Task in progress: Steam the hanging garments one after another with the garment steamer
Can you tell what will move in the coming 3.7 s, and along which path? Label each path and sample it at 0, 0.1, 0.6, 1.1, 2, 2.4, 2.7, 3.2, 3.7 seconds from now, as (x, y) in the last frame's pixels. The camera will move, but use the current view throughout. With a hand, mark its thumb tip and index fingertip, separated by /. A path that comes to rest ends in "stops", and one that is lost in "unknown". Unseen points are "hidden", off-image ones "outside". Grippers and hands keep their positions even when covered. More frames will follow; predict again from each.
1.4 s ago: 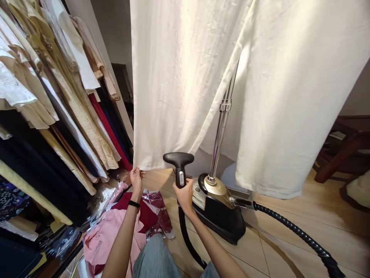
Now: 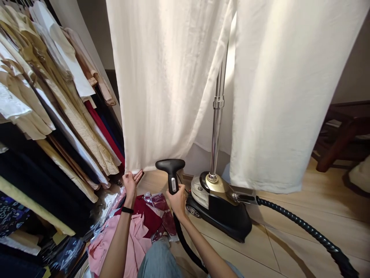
black garment steamer head: (171, 169) (170, 167) (170, 165) (170, 173) (168, 123) (162, 159) (155, 159) (156, 121) (158, 110)
white wide-leg trousers: (202, 73) (200, 72) (200, 73) (201, 72) (208, 65) (207, 66) (206, 63) (213, 56) (215, 57)
left hand: (131, 170)/(129, 174) (131, 170)/(129, 174) (134, 170)/(132, 174) (134, 169)/(132, 174) (138, 172)/(137, 175) stops
right hand: (169, 189)/(176, 186) (169, 187)/(176, 183) (169, 187)/(175, 183) (169, 195)/(176, 191) (168, 148)/(177, 143) (164, 182)/(170, 176) (159, 183)/(164, 176) (159, 147)/(167, 140) (160, 137)/(170, 131)

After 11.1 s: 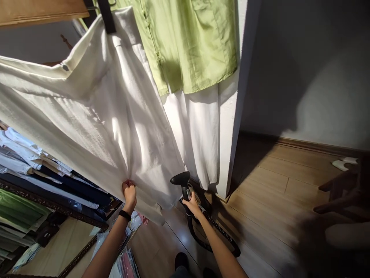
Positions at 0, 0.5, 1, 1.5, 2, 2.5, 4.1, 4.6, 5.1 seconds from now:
black garment steamer head: (182, 181) (186, 180) (187, 187) (162, 172) (161, 191) (175, 198) (176, 193) (160, 167) (149, 151)
white wide-leg trousers: (113, 127) (106, 128) (108, 129) (107, 121) (111, 123) (118, 122) (120, 121) (125, 123) (136, 134)
left hand: (130, 181)/(129, 180) (129, 181)/(128, 180) (126, 181)/(126, 181) (132, 180)/(131, 180) (132, 182)/(130, 182) (131, 180)/(130, 180) (134, 175)/(134, 175) (138, 174)/(138, 175) (137, 176)/(139, 175)
right hand: (184, 200)/(187, 194) (188, 199)/(189, 192) (189, 205)/(192, 199) (166, 191)/(172, 184) (165, 210)/(168, 205) (177, 218)/(181, 214) (180, 211)/(185, 207) (164, 188)/(169, 181) (154, 174)/(161, 167)

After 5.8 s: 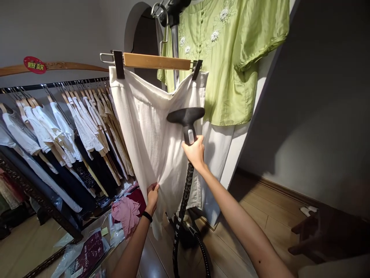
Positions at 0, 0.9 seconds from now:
black garment steamer head: (187, 119) (187, 135)
right hand: (184, 143)/(194, 138) (188, 156)/(197, 153)

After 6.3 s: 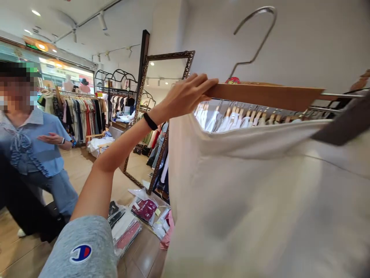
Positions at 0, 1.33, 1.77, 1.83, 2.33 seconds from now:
white wide-leg trousers: (266, 205) (96, 178) (93, 166) (94, 164) hidden
wooden clip hanger: (260, 95) (103, 113) (88, 101) (84, 99) hidden
left hand: (209, 96)/(215, 84) (95, 110)/(82, 114) (83, 101)/(72, 114) (80, 97)/(75, 113) outside

